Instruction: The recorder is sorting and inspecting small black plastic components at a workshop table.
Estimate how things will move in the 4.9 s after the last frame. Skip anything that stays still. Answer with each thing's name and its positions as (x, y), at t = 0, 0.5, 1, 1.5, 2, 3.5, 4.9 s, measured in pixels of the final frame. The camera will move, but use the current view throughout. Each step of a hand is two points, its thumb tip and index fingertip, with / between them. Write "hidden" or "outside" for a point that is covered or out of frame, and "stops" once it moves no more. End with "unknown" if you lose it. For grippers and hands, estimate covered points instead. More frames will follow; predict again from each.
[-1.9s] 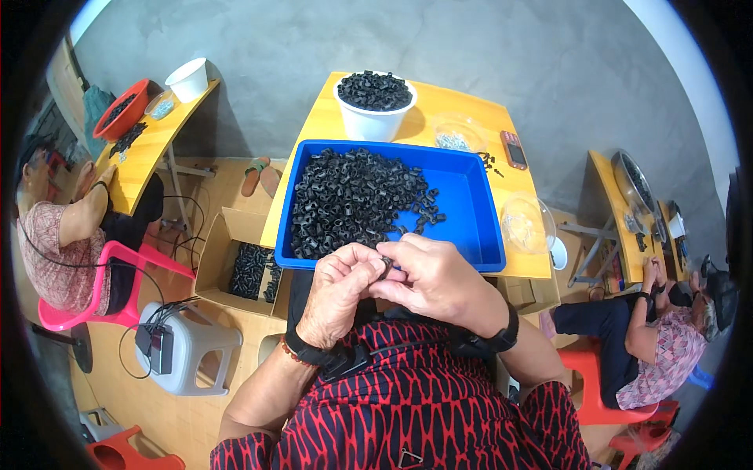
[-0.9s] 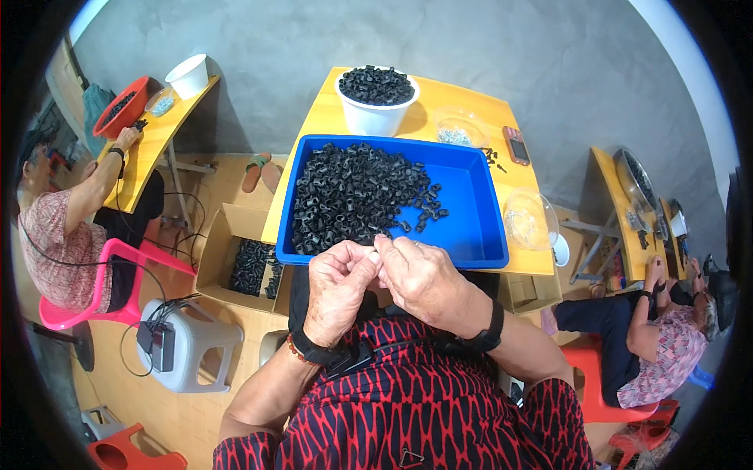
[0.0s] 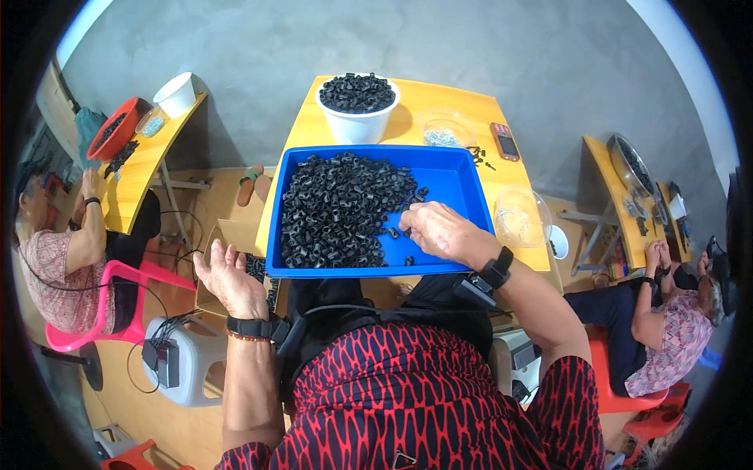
small black plastic component: hidden hidden hidden (359, 262) (362, 261) (374, 262) (364, 258)
left hand: (216, 241)/(200, 248) (286, 237)/(282, 224) (330, 248)/(331, 237) (353, 259)/(351, 251) (355, 259)/(357, 253) (366, 267)/(370, 254) (357, 261)/(355, 250)
right hand: (416, 234)/(409, 227) (413, 234)/(410, 229) (397, 241)/(393, 230) (425, 232)/(422, 221) (516, 210)/(514, 211) (401, 260)/(397, 247) (408, 259)/(399, 245)

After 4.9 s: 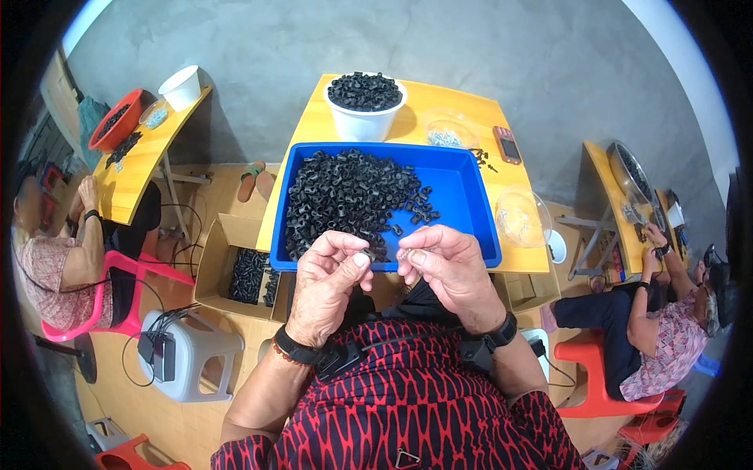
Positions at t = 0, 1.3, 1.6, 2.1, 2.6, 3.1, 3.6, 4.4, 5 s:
small black plastic component: (368, 254) (384, 271) (328, 233) (327, 233) (362, 248) (376, 258) (376, 257) (374, 254) (370, 254)
small black plastic component: hidden hidden hidden hidden (398, 230) (380, 251) (379, 252) (378, 251) (373, 253)
left hand: (361, 256)/(360, 246) (380, 271)/(380, 258) (325, 241)/(320, 229) (323, 239)/(321, 228) (356, 252)/(359, 241) (372, 262)/(374, 250) (373, 262)/(373, 252) (369, 258)/(372, 248) (362, 253)/(365, 254)
right hand: (412, 255)/(403, 242) (402, 274)/(389, 265) (425, 206)/(416, 197) (393, 231)/(392, 224) (403, 226)/(401, 220) (386, 252)/(380, 241) (383, 256)/(379, 242) (382, 256)/(378, 244) (378, 264)/(368, 241)

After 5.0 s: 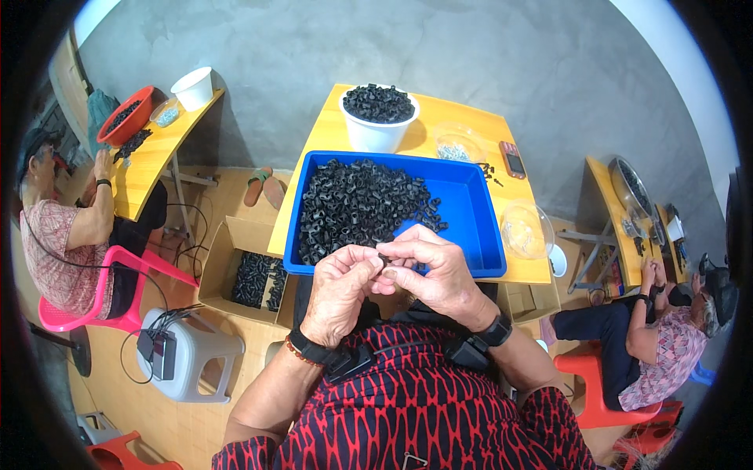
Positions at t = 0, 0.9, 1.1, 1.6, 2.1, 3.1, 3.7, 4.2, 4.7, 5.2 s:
small black plastic component: (384, 260) (384, 259) (380, 260) (261, 221) hidden hidden hidden hidden hidden hidden
small black plastic component: (386, 258) (385, 258) (381, 259) (262, 220) hidden hidden hidden hidden hidden hidden
small black plastic component: hidden hidden hidden hidden (404, 246) (393, 252) (354, 240) (365, 244) stops
left hand: (375, 258)/(378, 259) (379, 265)/(379, 260) (379, 265)/(375, 260) (260, 226)/(260, 221) (222, 241)/(214, 253) (396, 262)/(394, 238) (373, 233)/(370, 229) (389, 243)/(383, 238) stops
right hand: (391, 270)/(382, 247) (385, 278)/(385, 247) (383, 277)/(381, 247) (424, 219)/(424, 203) (416, 243)/(414, 236) (418, 258)/(423, 249) (522, 221)/(518, 213) (525, 230)/(516, 226) (519, 228)/(511, 223) (516, 225)/(514, 224)

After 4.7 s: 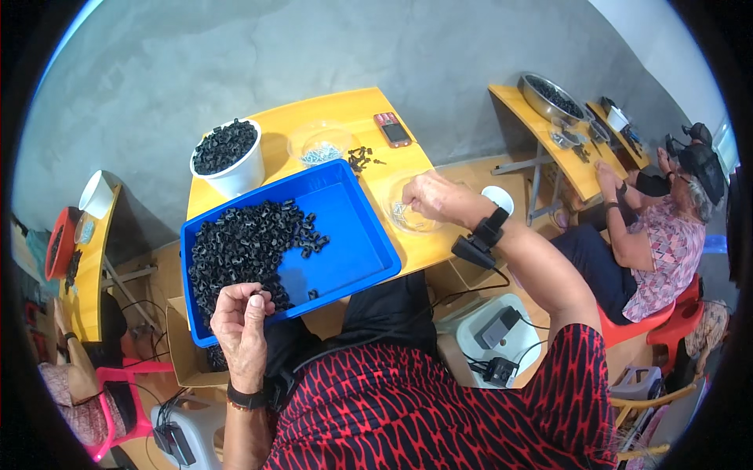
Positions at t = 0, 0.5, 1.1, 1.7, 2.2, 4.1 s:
small black plastic component: (259, 293) (262, 294) (280, 290) (286, 291) hidden (316, 309)
small metal spring: hidden hidden (341, 244) (321, 276) (320, 278) hidden
left hand: (258, 294)/(257, 289) (260, 294)/(259, 288) (268, 298)/(262, 285) (272, 303)/(267, 291) unknown
right hand: (420, 201)/(409, 200) (416, 199)/(413, 198) (343, 248)/(333, 231) (327, 276)/(312, 261) (326, 279)/(313, 267) (311, 317)/(296, 311)

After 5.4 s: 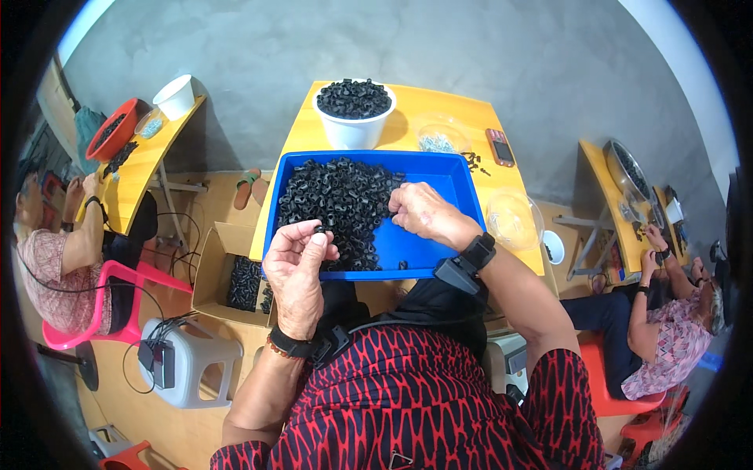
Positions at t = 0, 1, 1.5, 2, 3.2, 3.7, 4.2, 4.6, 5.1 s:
small black plastic component: (320, 229) (386, 268) (389, 271) (387, 275) (386, 269) stops
left hand: (320, 236)/(315, 224) (386, 272)/(385, 262) (388, 276)/(388, 267) (387, 280)/(386, 273) (381, 269)/(385, 267) (376, 267)/(380, 269) (378, 268)/(383, 269) (382, 272)/(383, 269) (386, 275)/(384, 272)
right hand: (401, 216)/(399, 209) (424, 249)/(418, 240) (404, 268)/(401, 260) (403, 277)/(390, 266) (402, 268)/(386, 256) (394, 273)/(384, 252) (380, 289)/(381, 262) (383, 285)/(384, 251) (383, 287)/(387, 246)

